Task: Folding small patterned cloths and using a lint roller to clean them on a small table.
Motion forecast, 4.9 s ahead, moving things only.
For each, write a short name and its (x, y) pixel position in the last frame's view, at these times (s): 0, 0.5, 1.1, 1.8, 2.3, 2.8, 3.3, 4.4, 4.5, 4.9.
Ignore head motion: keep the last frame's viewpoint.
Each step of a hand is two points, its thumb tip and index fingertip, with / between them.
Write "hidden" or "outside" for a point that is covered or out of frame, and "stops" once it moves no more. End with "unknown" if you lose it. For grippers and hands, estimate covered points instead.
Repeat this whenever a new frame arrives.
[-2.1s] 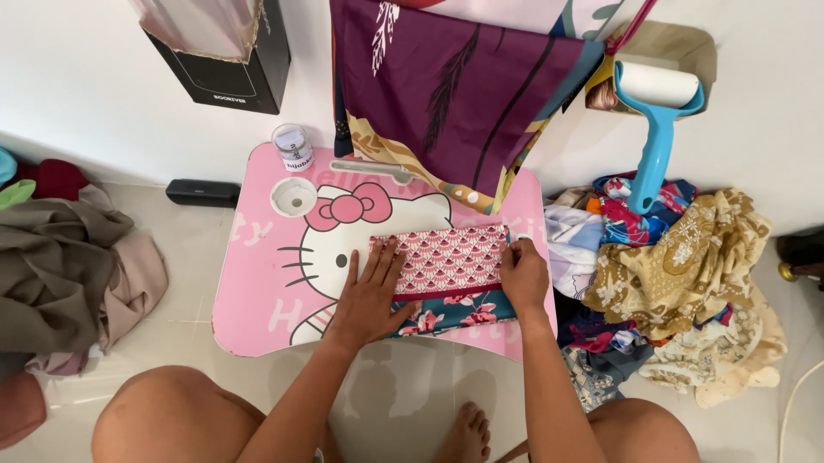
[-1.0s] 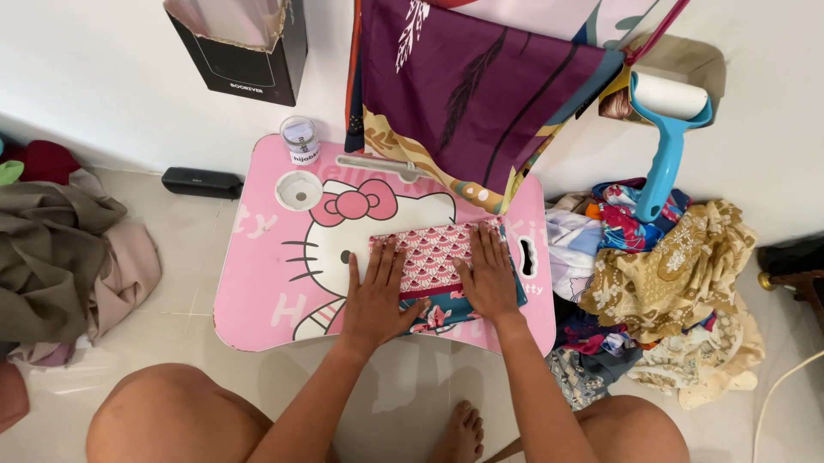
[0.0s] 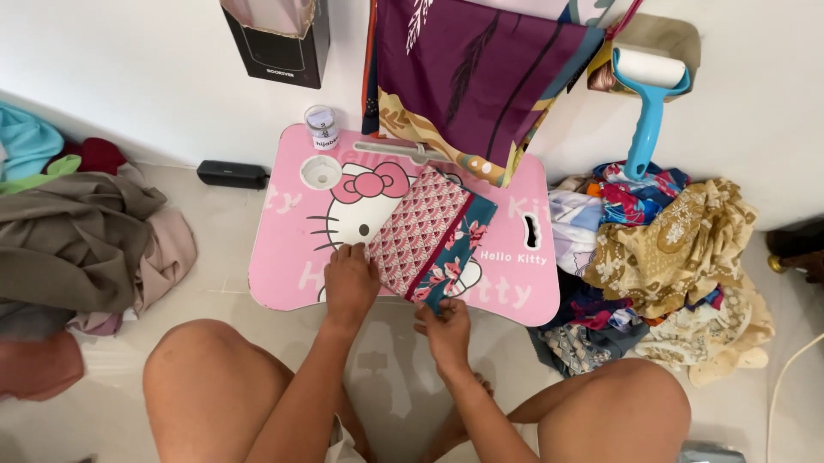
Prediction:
folded pink and teal patterned cloth: (429, 239) (422, 246) (423, 246) (427, 240) (422, 250) (418, 260) (422, 240) (412, 238) (416, 239) (410, 244)
blue lint roller: (650, 96) (650, 96) (650, 96) (650, 96) (650, 96) (681, 97) (475, 289) (416, 266) (406, 290) (378, 240)
left hand: (374, 266)/(363, 248) (388, 296)/(364, 296) (380, 291)/(386, 301) (398, 293)/(405, 302) unknown
right hand: (420, 304)/(440, 304) (455, 299)/(462, 295) (460, 294)/(467, 299) (481, 277)/(490, 275) (631, 176)/(659, 169) (656, 140)/(692, 107) (492, 320)/(490, 289) (440, 291)/(436, 262) (428, 315)/(426, 289) (397, 257)/(395, 237)

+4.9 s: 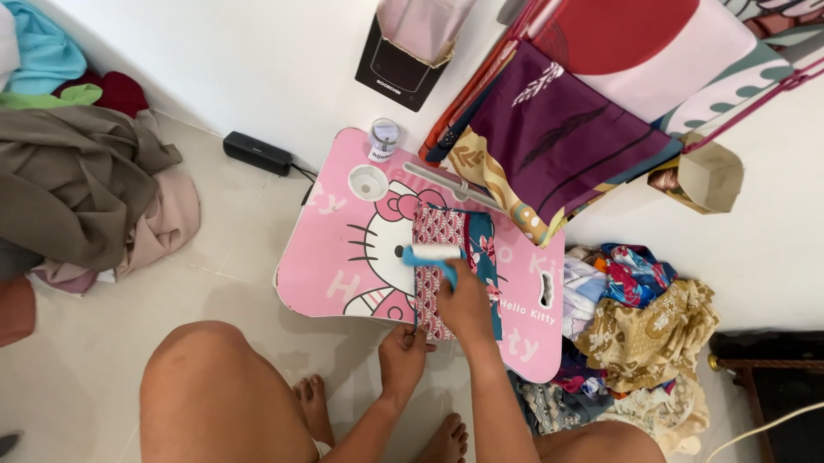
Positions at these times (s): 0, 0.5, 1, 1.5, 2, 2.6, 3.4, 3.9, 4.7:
blue lint roller: (436, 262) (443, 262) (432, 260) (455, 284) (456, 237) (492, 324) (463, 304) (446, 220) (443, 228)
left hand: (423, 331)/(424, 335) (422, 329)/(425, 341) (423, 329)/(427, 342) (443, 327)/(448, 333) (446, 326)/(453, 341) (484, 335)/(483, 331) (440, 322)/(449, 346) (429, 323)/(440, 344) (413, 317)/(419, 338)
right hand: (448, 283)/(448, 263) (454, 291)/(458, 268) (443, 283)/(445, 263) (463, 307)/(467, 287) (466, 258)/(469, 240) (496, 351)/(505, 328) (472, 330)/(476, 304) (457, 239)/(460, 224) (450, 249)/(456, 232)

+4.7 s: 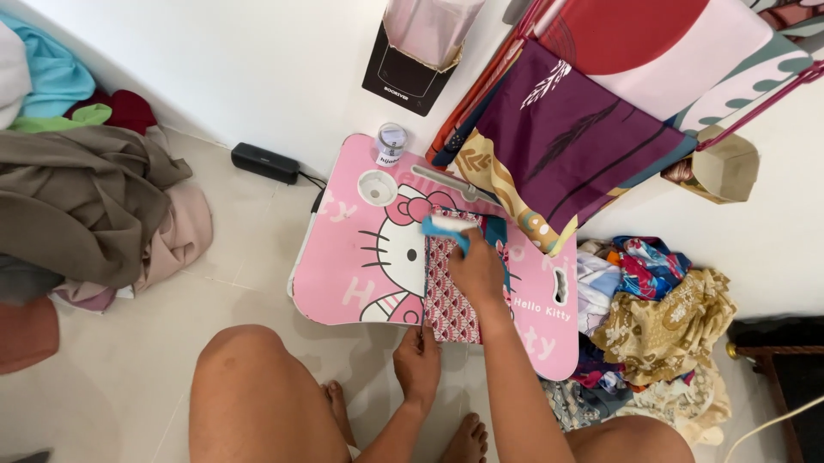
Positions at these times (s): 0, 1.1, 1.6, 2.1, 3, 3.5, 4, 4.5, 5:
folded pink and teal patterned cloth: (465, 275) (472, 273) (471, 274) (469, 276) (463, 272) (457, 277) (458, 283) (520, 205) (467, 251)
blue lint roller: (451, 231) (498, 225) (600, 256) (728, 181) (723, 194) stops
left hand: (428, 325)/(435, 346) (495, 329)/(499, 347) unknown
right hand: (461, 254)/(465, 236) (512, 246)/(515, 253) (628, 286)/(629, 258) (722, 208)/(746, 192) (543, 228)/(534, 213) (497, 230)/(494, 211) (501, 241)/(496, 231) (565, 222)/(570, 210) (513, 321)/(508, 299)

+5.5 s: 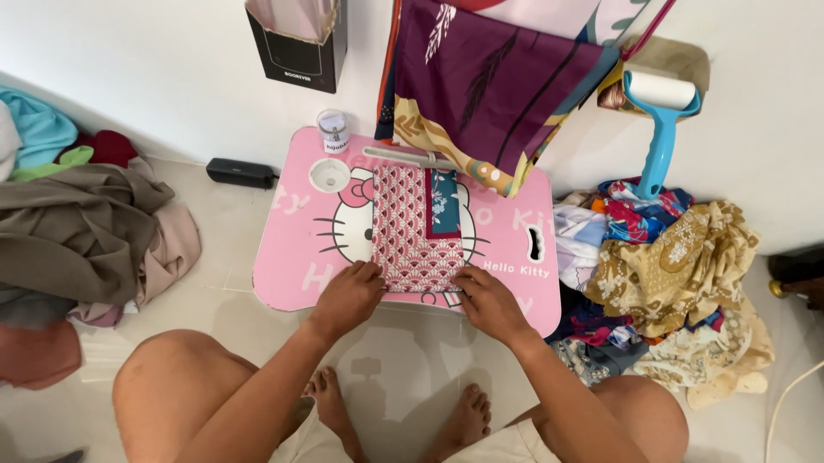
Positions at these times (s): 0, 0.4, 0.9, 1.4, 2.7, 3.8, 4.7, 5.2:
folded pink and teal patterned cloth: (417, 229) (418, 231) (418, 248) (415, 247) (402, 240) (393, 245) (385, 239) (376, 239)
blue lint roller: (663, 117) (663, 117) (663, 117) (663, 117) (663, 117) (690, 121) (403, 283) (327, 219)
left hand: (381, 289)/(382, 284) (380, 293)/(381, 287) (344, 267)/(346, 245) (374, 278)/(369, 257) (456, 313)/(442, 266) unknown
right hand: (461, 297)/(454, 285) (462, 304)/(454, 285) (448, 304)/(438, 283) (488, 276)/(475, 246) (484, 266)/(490, 237) (668, 166)/(704, 138) (428, 300)/(414, 276) (350, 239)/(341, 216)

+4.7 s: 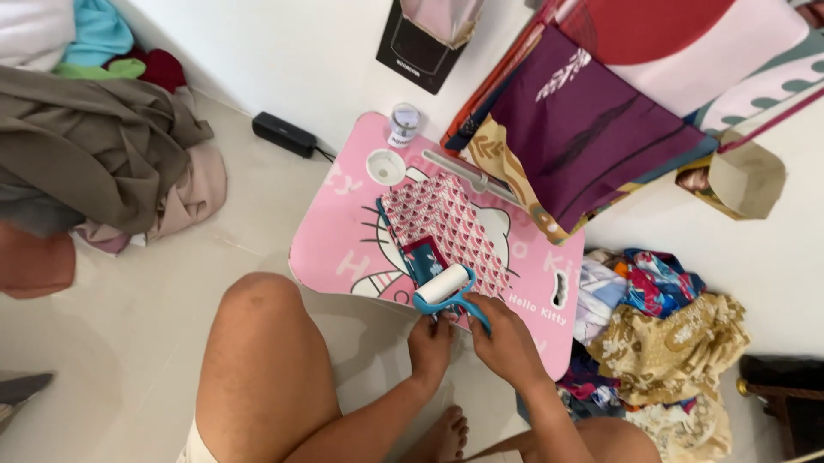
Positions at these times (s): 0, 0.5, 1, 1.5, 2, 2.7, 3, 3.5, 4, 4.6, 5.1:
blue lint roller: (451, 296) (391, 211) (444, 281) (430, 195) (484, 295) (456, 206) (491, 282) (496, 274) (502, 274) (479, 224) (483, 219)
left hand: (444, 316)/(450, 319) (443, 314)/(441, 331) (441, 314)/(445, 325) (434, 324)/(434, 344) (473, 341)/(479, 312) (470, 341)/(477, 307) (477, 347)/(478, 319) (459, 220)/(489, 209) (452, 170)/(460, 159) (444, 344)/(443, 323) (493, 350)/(502, 298)
right hand: (474, 320)/(465, 293) (413, 239)/(409, 214) (463, 305)/(460, 279) (447, 222)/(446, 195) (499, 326)/(500, 298) (469, 235)/(471, 210) (504, 310)/(506, 284) (505, 309)/(505, 280) (506, 309)/(508, 281) (487, 248)/(490, 228) (499, 243)/(500, 221)

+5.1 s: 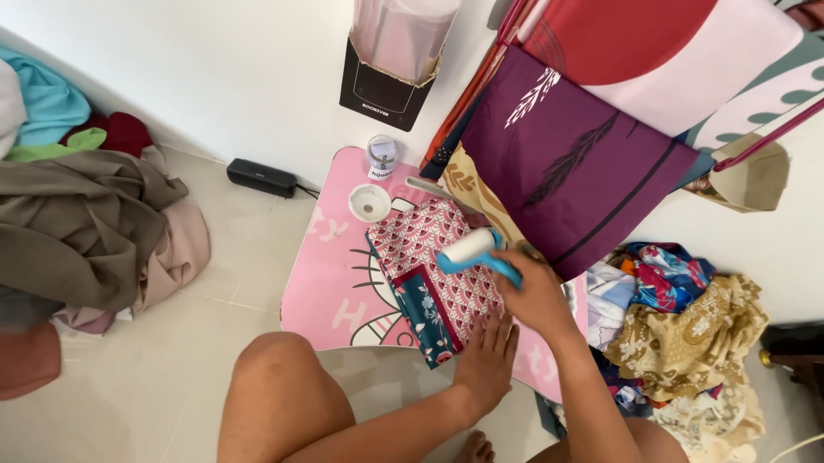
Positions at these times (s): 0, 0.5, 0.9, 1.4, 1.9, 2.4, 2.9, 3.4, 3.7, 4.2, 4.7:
blue lint roller: (476, 257) (491, 295) (503, 291) (488, 325) (447, 247) (450, 323) (399, 244) (455, 275) (433, 228) (483, 305) (437, 231)
left hand: (509, 382)/(510, 327) (509, 380)/(506, 328) (511, 380)/(505, 332) (497, 380)/(495, 340) (493, 398)/(497, 338) (491, 398)/(488, 352) (490, 393)/(495, 338) (488, 396)/(497, 335) (489, 395)/(498, 334) (488, 397)/(503, 338) (487, 402)/(506, 339)
right hand: (498, 279)/(495, 255) (511, 322)/(508, 296) (522, 320)/(520, 294) (505, 352)/(504, 325) (463, 271)/(461, 250) (474, 347)/(467, 318) (423, 264)/(419, 242) (475, 296)/(471, 273) (454, 248)/(451, 227) (506, 333)/(500, 305) (457, 255)/(454, 232)

